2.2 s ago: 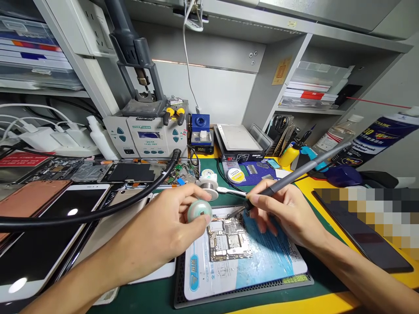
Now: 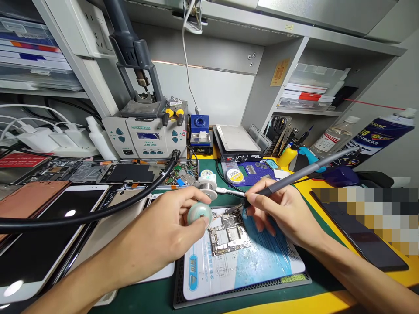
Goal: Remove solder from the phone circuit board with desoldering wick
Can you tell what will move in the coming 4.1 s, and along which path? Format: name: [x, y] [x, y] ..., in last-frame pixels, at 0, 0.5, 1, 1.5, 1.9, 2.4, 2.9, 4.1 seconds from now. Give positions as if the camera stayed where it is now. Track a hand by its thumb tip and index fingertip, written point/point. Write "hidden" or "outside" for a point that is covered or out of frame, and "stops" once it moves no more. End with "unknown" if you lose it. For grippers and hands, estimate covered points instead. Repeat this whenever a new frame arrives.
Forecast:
right hand: [243, 195]/[251, 202] [240, 197]/[250, 202] [244, 193]/[251, 202] [246, 194]/[253, 202] [246, 195]/[253, 201] [246, 195]/[252, 201] [244, 194]/[250, 201] [251, 182]/[255, 192]

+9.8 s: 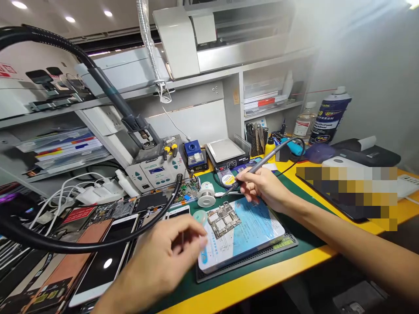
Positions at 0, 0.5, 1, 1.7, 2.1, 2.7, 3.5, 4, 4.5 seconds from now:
grey soldering iron: [257, 167] [257, 168] [256, 170] [256, 170] [258, 168] [259, 168] [258, 154] [225, 142] [198, 133]
left hand: [203, 240]/[202, 245] [203, 225]/[200, 216] [201, 223]/[202, 210] [204, 221]/[204, 207] [203, 220]/[201, 202] [202, 221]/[199, 201] [210, 222]/[206, 209] [210, 225]/[207, 211] [211, 227]/[208, 212]
right hand: [233, 174]/[232, 179] [231, 176]/[232, 183] [233, 175]/[238, 183] [234, 179]/[239, 182] [236, 176]/[242, 181] [237, 174]/[242, 180] [233, 157]/[233, 157] unknown

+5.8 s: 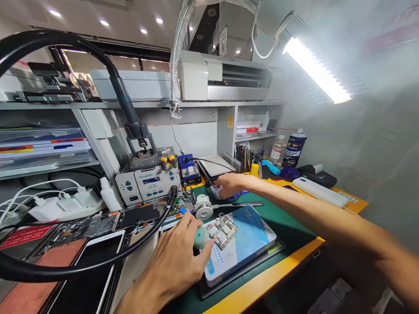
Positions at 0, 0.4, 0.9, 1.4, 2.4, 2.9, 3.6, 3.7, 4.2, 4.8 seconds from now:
small jar of yellow flux: hidden [220, 189] [225, 196] [228, 191] [224, 193] [222, 193] [212, 194] [211, 194] [193, 203] [191, 204]
left hand: [209, 239]/[203, 229] [198, 224]/[192, 214] [226, 201]/[218, 187] [229, 200]/[223, 189] [227, 202]/[221, 189] [225, 205]/[217, 187] [213, 201]/[207, 188] [212, 201]/[206, 188] [196, 214]/[183, 197] [193, 211]/[180, 198]

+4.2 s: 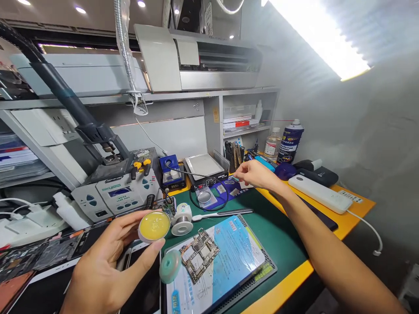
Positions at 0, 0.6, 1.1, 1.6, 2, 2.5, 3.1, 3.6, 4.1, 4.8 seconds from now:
small jar of yellow flux: [155, 227] [154, 227] [163, 227] [163, 228] [164, 228] [166, 228] [164, 231] [165, 235] [162, 238] [164, 242]
metal tweezers: hidden hidden [232, 149] [239, 139] [235, 174] [243, 172] [228, 174] [222, 193] [222, 204] [220, 207]
left hand: [160, 240]/[148, 217] [158, 235]/[146, 217] [169, 239]/[157, 217] [170, 241]/[158, 217] [172, 240]/[159, 217] [174, 240]/[162, 217] [168, 241]/[158, 216] [164, 248]/[158, 219] [163, 248]/[156, 222] [163, 253]/[155, 226]
right hand: [233, 168]/[233, 166] [251, 150]/[253, 149] [228, 142]/[230, 140] [233, 123]/[236, 121] [226, 154]/[228, 151] [229, 176]/[229, 174] [210, 179]/[208, 179] [207, 208]/[200, 199] [203, 224]/[196, 219] [201, 224]/[195, 221]

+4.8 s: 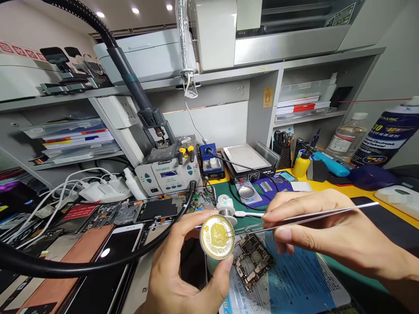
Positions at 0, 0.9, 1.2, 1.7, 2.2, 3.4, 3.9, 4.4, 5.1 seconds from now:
small jar of yellow flux: [217, 237] [218, 237] [218, 237] [216, 234] [216, 232] [214, 232] [211, 228] [213, 228] [215, 223]
metal tweezers: [304, 219] [303, 219] [301, 219] [294, 216] [291, 214] [285, 216] [285, 209] [295, 207] [330, 170]
left hand: [215, 248]/[208, 218] [219, 248]/[209, 219] [219, 247]/[209, 219] [217, 246]/[208, 216] [217, 245]/[209, 216] [219, 238]/[206, 220] [216, 232]/[206, 220] [216, 234]/[208, 216] [218, 230]/[210, 211]
right hand: [272, 234]/[264, 228] [272, 234]/[262, 228] [272, 235]/[262, 228] [270, 234]/[261, 224] [265, 228]/[260, 224] [256, 226]/[254, 233] [258, 218]/[254, 215] [263, 218]/[257, 207] [301, 180]/[289, 168]

